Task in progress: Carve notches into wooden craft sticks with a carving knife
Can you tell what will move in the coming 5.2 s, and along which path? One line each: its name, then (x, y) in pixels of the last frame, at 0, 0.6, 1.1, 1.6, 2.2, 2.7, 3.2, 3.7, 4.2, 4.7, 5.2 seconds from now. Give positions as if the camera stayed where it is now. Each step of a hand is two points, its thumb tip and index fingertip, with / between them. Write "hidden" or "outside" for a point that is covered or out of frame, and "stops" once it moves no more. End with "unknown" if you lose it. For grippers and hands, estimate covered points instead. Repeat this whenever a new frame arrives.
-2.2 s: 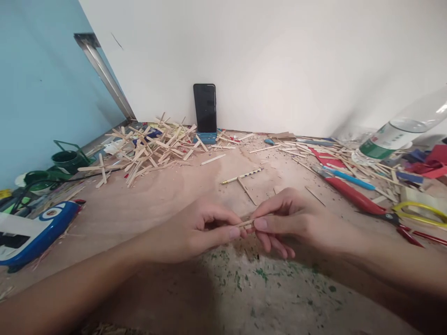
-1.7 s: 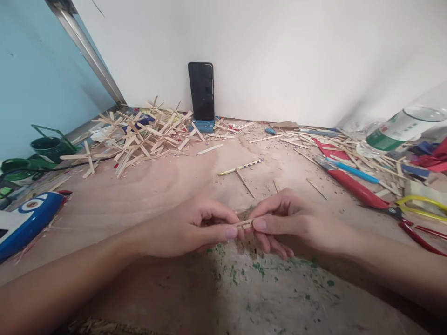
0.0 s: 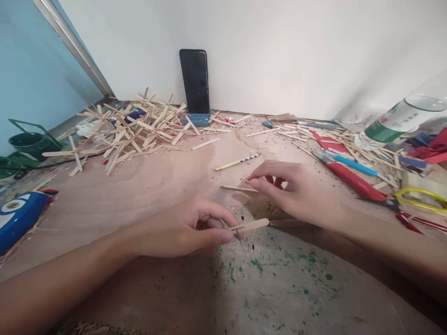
wooden craft stick with a slot: (244, 227) (243, 218) (242, 217) (242, 217) (245, 209) (244, 203) (243, 209) (245, 214) (238, 204) (261, 220) (258, 219)
carving knife with wooden handle: (288, 222) (288, 222) (288, 222) (288, 222) (288, 222) (288, 222) (288, 222) (288, 222) (270, 223) (316, 216) (304, 216)
left hand: (249, 248)/(239, 247) (242, 233)/(239, 245) (241, 231)/(245, 241) (235, 235)/(241, 239) (230, 234)/(241, 238) (229, 210)/(222, 225) (211, 208)/(225, 203) (208, 213)/(227, 203) (228, 199)/(213, 222) (249, 221)/(229, 236) (246, 217)/(244, 228)
right hand: (245, 187)/(247, 194) (244, 217)/(255, 243) (245, 218)/(244, 237) (245, 216)/(250, 236) (244, 214)/(255, 230) (244, 201)/(266, 228) (263, 216)/(240, 213) (265, 223)/(242, 219) (258, 225)/(262, 225) (293, 214)/(303, 227) unknown

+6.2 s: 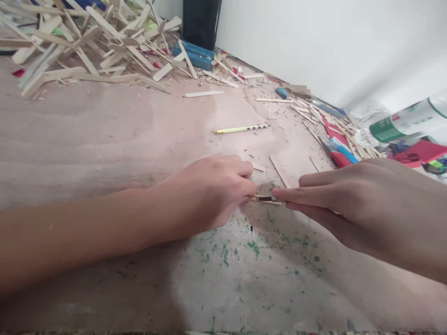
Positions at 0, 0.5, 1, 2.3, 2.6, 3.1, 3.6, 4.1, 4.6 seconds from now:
wooden craft stick with a slot: (257, 200) (256, 198) (260, 200) (269, 162) stops
carving knife with wooden handle: (286, 199) (275, 198) (290, 200) (329, 129) (319, 134) (315, 136) (314, 136) (313, 136) (306, 141)
left hand: (240, 192)/(237, 206) (243, 193)/(239, 204) (237, 193)/(237, 206) (265, 151)/(261, 155) (262, 154)/(262, 158) (258, 153)/(263, 159) (257, 155)/(255, 168) stops
right hand: (301, 198)/(271, 209) (301, 206)/(305, 228) (299, 197)/(296, 216) (363, 46)/(353, 130) (349, 73)/(347, 132) (344, 74)/(347, 137) (349, 77)/(347, 135) (344, 77)/(345, 139) (328, 93)/(341, 142)

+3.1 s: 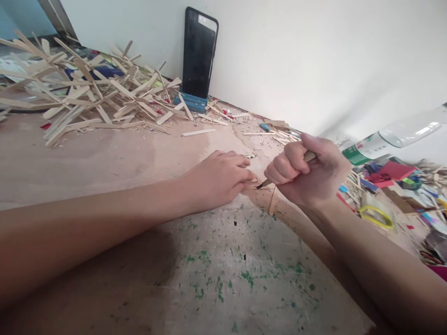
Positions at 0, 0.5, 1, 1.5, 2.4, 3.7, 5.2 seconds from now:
left hand: (246, 181)/(252, 185) (246, 183)/(246, 193) (244, 183)/(247, 192) (243, 183)/(247, 192) (244, 183)/(248, 193) stops
right hand: (295, 132)/(312, 170) (298, 135)/(311, 169) (292, 137)/(310, 172) (284, 146)/(308, 175) (287, 150)/(308, 176) (290, 153)/(308, 178) (293, 144)/(309, 168)

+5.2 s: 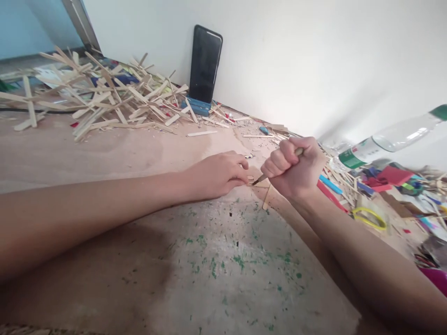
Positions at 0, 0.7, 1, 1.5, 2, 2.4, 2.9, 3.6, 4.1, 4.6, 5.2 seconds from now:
carving knife with wooden handle: (277, 167) (280, 168) (276, 168) (272, 181) (280, 165) (274, 169) (273, 171) (273, 171) (273, 171) (278, 168) (275, 172)
left hand: (242, 180)/(247, 189) (243, 180)/(245, 190) (242, 179)/(245, 189) (241, 180)/(247, 188) (248, 181)/(244, 183) (249, 193)/(238, 189) (248, 194)/(238, 188) (248, 191)/(238, 188) (250, 190)/(239, 187) (266, 226)/(231, 200) (266, 226)/(233, 199)
right hand: (280, 143)/(297, 166) (288, 134)/(302, 162) (279, 138)/(298, 167) (269, 152)/(291, 178) (291, 124)/(302, 159) (280, 123)/(297, 157) (278, 125)/(295, 160) (282, 134)/(295, 162) (281, 129)/(295, 162) (288, 117)/(299, 161) (288, 113)/(294, 169)

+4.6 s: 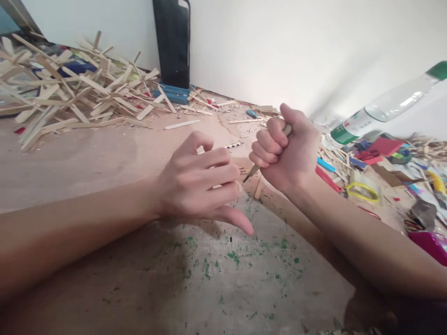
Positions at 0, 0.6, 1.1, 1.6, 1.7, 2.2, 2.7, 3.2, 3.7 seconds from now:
left hand: (259, 218)/(220, 195) (259, 219)/(223, 194) (245, 236)/(227, 195) (252, 245)/(236, 201) (258, 228)/(251, 198) (236, 163)/(230, 169) (232, 169)/(227, 177) stops
right hand: (274, 91)/(291, 142) (274, 86)/(286, 152) (273, 84)/(285, 153) (271, 91)/(287, 147) (270, 90)/(287, 148) (279, 98)/(299, 151) (267, 105)/(287, 151) (268, 104)/(289, 151) (255, 118)/(282, 159)

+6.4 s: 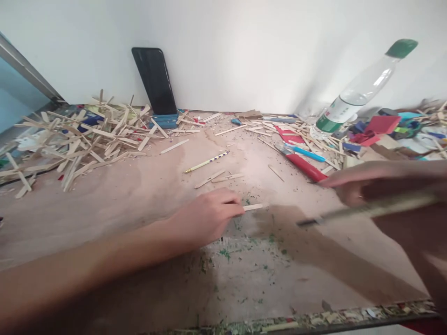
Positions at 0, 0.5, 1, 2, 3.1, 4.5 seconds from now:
carving knife with wooden handle: hidden (263, 184) (247, 186) (243, 189) (248, 192) (252, 189)
plain wooden craft stick: (248, 207) (230, 210) (221, 207) stops
left hand: (232, 208)/(242, 218) (217, 208)/(217, 216) (213, 207)/(214, 216) (212, 209)/(210, 219) (211, 224)/(199, 228) (223, 223)/(220, 225)

